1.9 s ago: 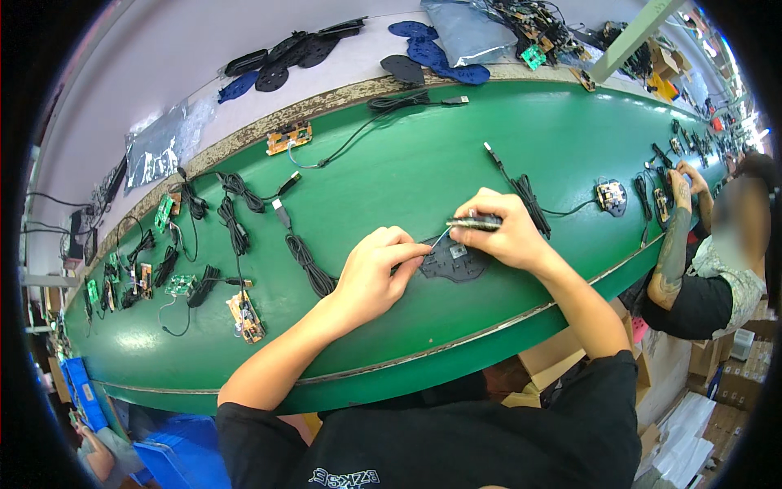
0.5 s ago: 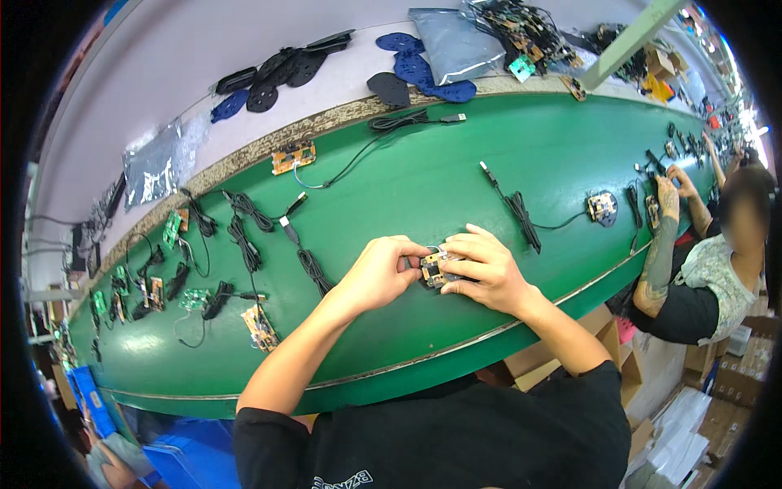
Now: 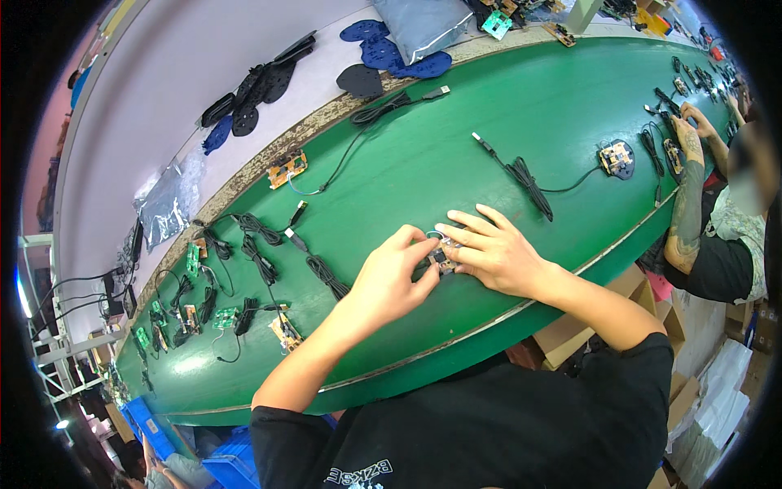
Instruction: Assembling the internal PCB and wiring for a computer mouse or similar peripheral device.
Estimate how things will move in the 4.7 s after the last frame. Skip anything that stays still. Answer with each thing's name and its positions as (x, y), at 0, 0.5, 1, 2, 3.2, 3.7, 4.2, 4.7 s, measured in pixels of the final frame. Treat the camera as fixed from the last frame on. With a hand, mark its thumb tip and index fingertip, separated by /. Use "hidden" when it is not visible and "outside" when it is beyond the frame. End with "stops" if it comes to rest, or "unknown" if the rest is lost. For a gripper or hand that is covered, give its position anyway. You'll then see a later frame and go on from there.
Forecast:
orange mouse circuit board with USB cable: (445, 254) (457, 248) (457, 244) (456, 242) (486, 230) (476, 229) (472, 230) (469, 244)
black mouse base plate: (447, 264) (470, 258) (468, 258) (465, 256) (495, 240) (486, 239) (482, 238) (480, 256)
left hand: (435, 268)/(438, 241) (449, 270)/(437, 252) (449, 271)/(440, 246) (446, 269)/(437, 249) (476, 247)/(466, 236) (470, 244)/(458, 234) (467, 247)/(456, 238) (463, 261)/(454, 235)
right hand: (459, 268)/(451, 251) (484, 251)/(466, 229) (479, 244)/(471, 229) (478, 247)/(467, 231) (506, 228)/(498, 214) (492, 218)/(490, 206) (480, 213)/(490, 201) (489, 241)/(477, 225)

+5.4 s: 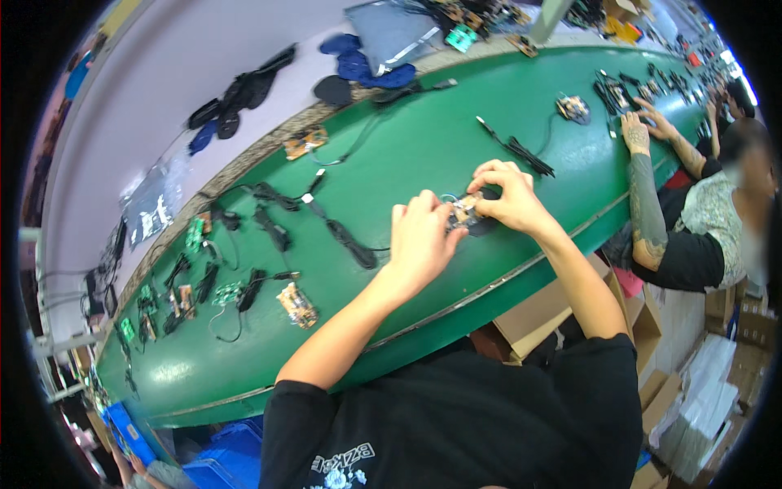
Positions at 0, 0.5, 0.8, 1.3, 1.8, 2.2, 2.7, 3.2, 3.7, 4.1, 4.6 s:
orange mouse circuit board with USB cable: (464, 211) (554, 186) stops
black mouse base plate: (477, 222) (559, 199) stops
orange mouse circuit board with USB cable: (297, 306) (300, 302) (255, 299) (236, 289) stops
black mouse base plate: (334, 90) (334, 90) (338, 77) (357, 300) (360, 296) (360, 296) (360, 296) (364, 294) (367, 281) (377, 280) (366, 279)
small clear sensor lens: hidden hidden hidden hidden (170, 193) (309, 324) (348, 305) (347, 303) (350, 287) (363, 284) (356, 280)
left hand: (460, 236)/(449, 211) (328, 308)/(299, 279) (277, 300)/(254, 275) (362, 326)/(353, 293) (121, 459)/(133, 451) outside outside unknown
right hand: (479, 210)/(477, 195) (444, 166)/(437, 138) (358, 80)/(350, 69) (217, 180)/(213, 173) (188, 180)/(184, 177) (346, 309)/(341, 303) (365, 299)/(365, 295) (372, 315)/(370, 275) (387, 297)/(365, 252) (398, 300)/(380, 251) (391, 297)/(370, 249)

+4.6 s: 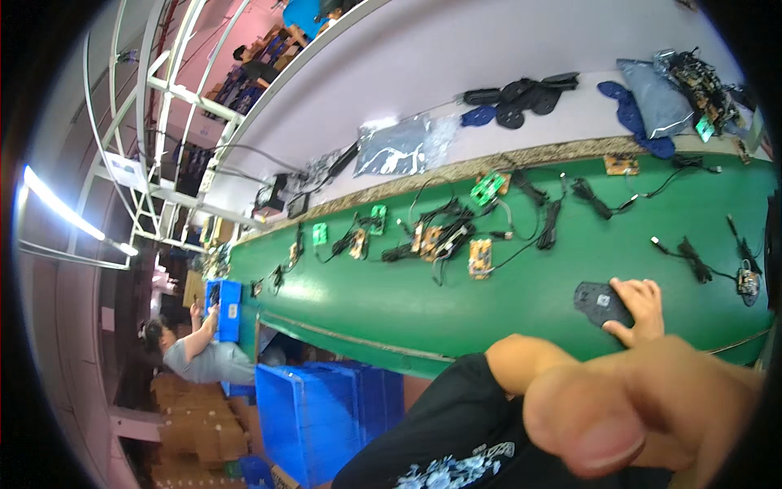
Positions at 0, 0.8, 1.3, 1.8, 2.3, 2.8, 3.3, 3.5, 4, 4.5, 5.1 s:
black mouse base plate: (604, 304) (599, 306) (623, 312) stops
orange mouse circuit board with USB cable: (621, 164) (621, 164) (621, 164) (621, 164) (647, 170) hidden (618, 352) (618, 350) (605, 360) (636, 284) (635, 281)
small clear sensor lens: (602, 301) (599, 302) (625, 311) stops

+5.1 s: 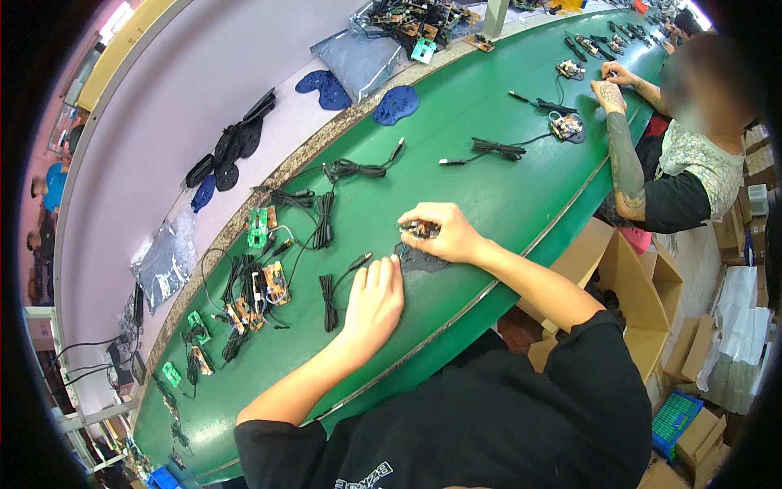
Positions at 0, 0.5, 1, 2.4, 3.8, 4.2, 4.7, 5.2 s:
black mouse base plate: (422, 256) (422, 256) (422, 256) (424, 249) (438, 245) stops
orange mouse circuit board with USB cable: (419, 229) (413, 226) (393, 223) (419, 237) (430, 236) stops
left hand: (390, 289)/(389, 256) (397, 255)/(400, 246) (398, 257)/(402, 240) (422, 258)/(417, 234) (424, 263)/(417, 239) stops
right hand: (404, 238)/(401, 221) (406, 227)/(407, 218) (396, 236)/(387, 210) (437, 259)/(424, 241) (453, 247)/(442, 230) (453, 242)/(443, 227) (451, 241)/(452, 230) (469, 244)/(450, 229)

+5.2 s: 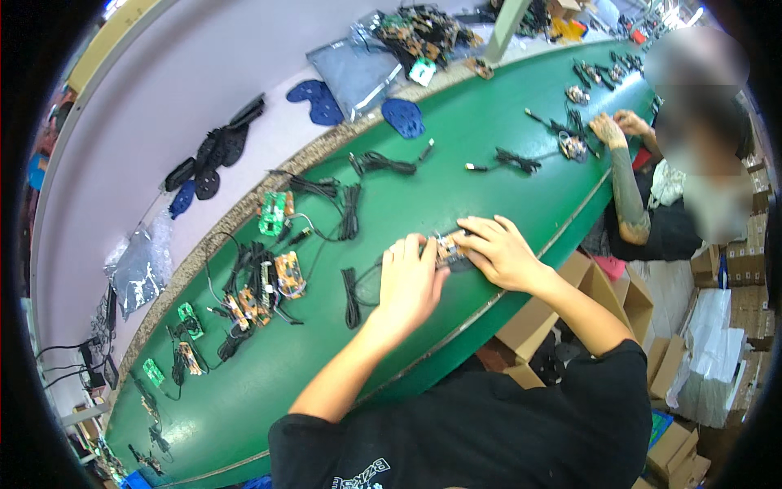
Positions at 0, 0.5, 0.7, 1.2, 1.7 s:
black mouse base plate: (458, 258) (512, 251) (512, 251) (512, 251) hidden
orange mouse circuit board with USB cable: (450, 248) (506, 245) (506, 245) (506, 245) hidden
blue mouse base plate: (403, 117) (415, 118) (329, 110) (284, 88) (284, 88)
black mouse base plate: (248, 111) (248, 111) (248, 111) (247, 98) (318, 337)
left hand: (437, 270)/(431, 243) (325, 347)/(309, 329) (304, 354)/(290, 339) (279, 369)/(265, 359) (331, 362)/(318, 343)
right hand: (474, 254)/(457, 240) (414, 131)/(418, 122) (337, 120)/(343, 109) (262, 111)/(253, 103) (257, 282)/(251, 269)

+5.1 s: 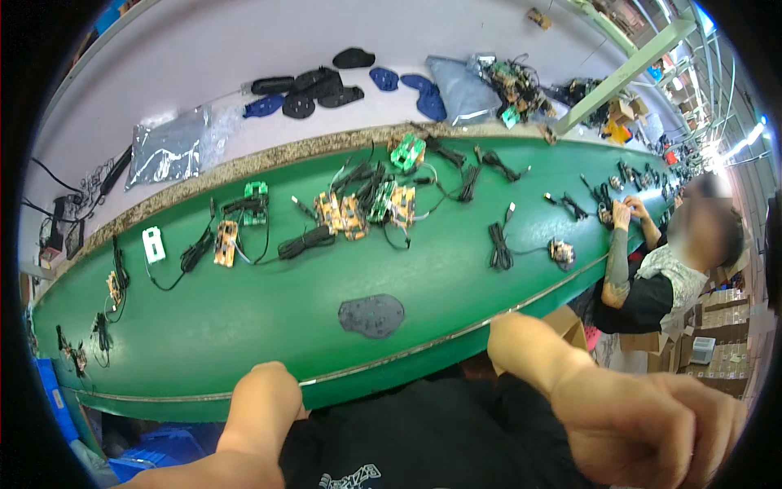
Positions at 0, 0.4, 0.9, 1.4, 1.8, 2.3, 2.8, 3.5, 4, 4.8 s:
small clear sensor lens: hidden hidden hidden hidden (419, 298) (370, 318) (376, 321) (376, 321) (376, 321) hidden
green-backed mouse circuit board with USB cable: hidden hidden (395, 155) (395, 155) (395, 155) (395, 155) (395, 155) (607, 2) (427, 235) (397, 295)
bundled black USB cable: (305, 242) (305, 242) (305, 242) (305, 242) (305, 242) (305, 242) (303, 253) (251, 272) stops
left hand: (434, 427)/(384, 399) (457, 376)/(396, 304) (272, 439)/(212, 355) (364, 356)/(361, 309) (364, 339)/(359, 300) (365, 337)/(359, 300) (313, 268)/(308, 241) (296, 270)/(279, 235) (344, 289)/(361, 296) (353, 319)/(355, 312)

